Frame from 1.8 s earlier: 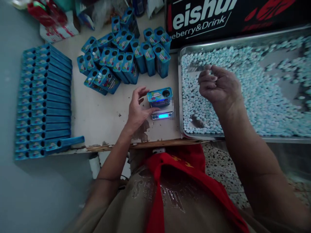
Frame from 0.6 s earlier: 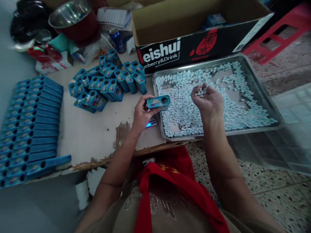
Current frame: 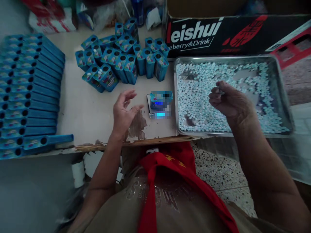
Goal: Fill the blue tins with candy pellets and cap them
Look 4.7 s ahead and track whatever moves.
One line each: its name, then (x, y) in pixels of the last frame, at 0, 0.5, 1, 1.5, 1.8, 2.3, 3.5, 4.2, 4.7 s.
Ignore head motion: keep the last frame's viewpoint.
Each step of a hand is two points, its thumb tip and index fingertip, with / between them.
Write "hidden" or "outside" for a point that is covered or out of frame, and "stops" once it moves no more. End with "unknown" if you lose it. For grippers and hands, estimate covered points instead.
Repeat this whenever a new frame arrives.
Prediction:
blue tin: (161, 99) (161, 99) (161, 99) (161, 99) (161, 99) (161, 99) (161, 99) (164, 99) (60, 118)
handful of pale candy pellets: (220, 93) (208, 95) (188, 89) hidden hidden hidden hidden hidden hidden
left hand: (145, 105)/(134, 92) (128, 106)/(117, 98) (138, 106)/(128, 98) (143, 108)/(137, 97) (140, 109)/(133, 98) (142, 106)/(135, 94) (155, 106)/(147, 89) (165, 107)/(164, 90) (71, 120)/(66, 107)
right hand: (211, 84)/(219, 88) (204, 93)/(206, 87) (172, 82)/(177, 85) (162, 100)/(164, 96) (171, 91)/(173, 88) (196, 96)/(196, 97) (164, 98)/(163, 96) (168, 87)/(164, 81) (115, 84)/(111, 81)

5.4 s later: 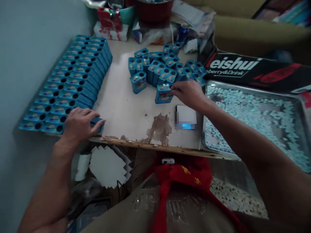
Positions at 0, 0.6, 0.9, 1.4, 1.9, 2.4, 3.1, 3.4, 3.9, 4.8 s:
blue tin: (164, 93) (195, 108) (193, 108) (194, 107) stops
left hand: (107, 121)/(100, 122) (102, 124)/(98, 125) (101, 123)/(97, 122) (116, 119)/(112, 112) (159, 112)/(158, 109) (182, 117)/(176, 101) (185, 113)/(180, 101) (175, 113)/(173, 102) (176, 112)/(175, 101) (180, 110)/(174, 101)
right hand: (170, 92)/(170, 93) (203, 111)/(201, 112) (201, 110)/(196, 109) (221, 108)/(220, 110) (226, 119)/(222, 118) (226, 118)/(222, 118) (219, 105)/(216, 102) (209, 100)/(199, 102) (209, 102)/(196, 102) (189, 102)/(188, 104)

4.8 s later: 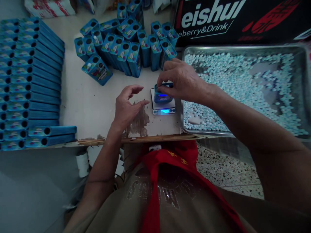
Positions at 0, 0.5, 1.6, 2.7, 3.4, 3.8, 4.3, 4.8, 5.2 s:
blue tin: (164, 93) (164, 93) (169, 93) (67, 127) (62, 123) (49, 122) stops
blue tin: (98, 70) (98, 70) (98, 70) (103, 78) (166, 89) stops
left hand: (150, 100)/(142, 90) (152, 100)/(146, 88) (163, 95)/(172, 85) (62, 124)/(67, 121) (70, 115)/(64, 103) (121, 108)/(118, 102) (133, 106)/(131, 99) (157, 84)/(156, 83) (168, 80)/(168, 80)
right hand: (156, 88)/(157, 90) (183, 82)/(184, 84) (208, 93)/(203, 94) (106, 76)/(107, 79) (183, 91)/(179, 87) (198, 106)/(202, 92) (207, 95)/(213, 96) (188, 89)/(188, 86) (184, 76)/(174, 82)

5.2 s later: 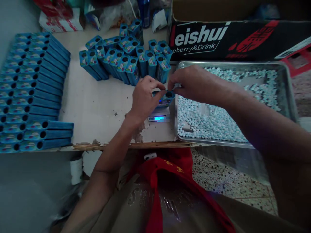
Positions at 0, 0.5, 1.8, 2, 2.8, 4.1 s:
left hand: (163, 90)/(163, 90) (132, 101)/(130, 101) (130, 113)/(129, 110) (126, 113)/(124, 111) (129, 116)/(129, 112) (137, 116)/(137, 109)
right hand: (177, 88)/(168, 93) (180, 89)/(176, 90) (181, 99)/(180, 97) (170, 96)/(168, 95) (201, 106)/(202, 102) (191, 111)/(190, 112)

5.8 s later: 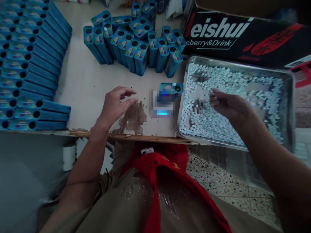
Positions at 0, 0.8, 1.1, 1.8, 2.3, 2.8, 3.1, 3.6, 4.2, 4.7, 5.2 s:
blue tin: (171, 91) (171, 91) (171, 91) (169, 90) (185, 88) (187, 85) (185, 90) (144, 78) (45, 102) (51, 102) (44, 99)
blue tin: (141, 58) (141, 58) (141, 58) (141, 58) (141, 58) (141, 58) (141, 58) (141, 58) (141, 58) (138, 64) (166, 92)
left hand: (136, 99)/(135, 94) (191, 84)/(183, 83) (163, 77)/(156, 72) (167, 96)/(161, 79) (179, 89)/(189, 85) (180, 91)/(190, 87) (177, 92)/(188, 87) (141, 85)/(137, 70) (50, 102)/(54, 97) (57, 97)/(61, 94) (60, 90)/(49, 66)

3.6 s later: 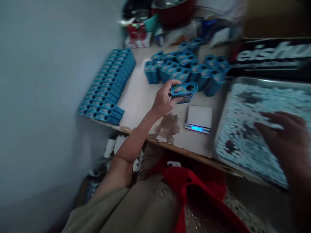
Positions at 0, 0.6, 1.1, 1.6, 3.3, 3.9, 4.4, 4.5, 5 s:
blue tin: (184, 92) (114, 103) (117, 104) (114, 102) stops
blue tin: (183, 76) (183, 76) (178, 81) (203, 106) (215, 107) (220, 108) (116, 92) (113, 96) (120, 100)
left hand: (179, 97)/(178, 86) (116, 104)/(117, 101) (120, 101)/(121, 100) (124, 97)/(122, 83) (209, 110)/(217, 102) (210, 110)/(218, 103) (115, 91)/(119, 86) (113, 95)/(117, 91) (119, 97)/(122, 98)
right hand: (248, 124)/(253, 115) (212, 97)/(209, 97) (187, 81)/(185, 82) (218, 103)/(220, 102) (243, 109)/(241, 108) (240, 107)/(238, 110) unknown

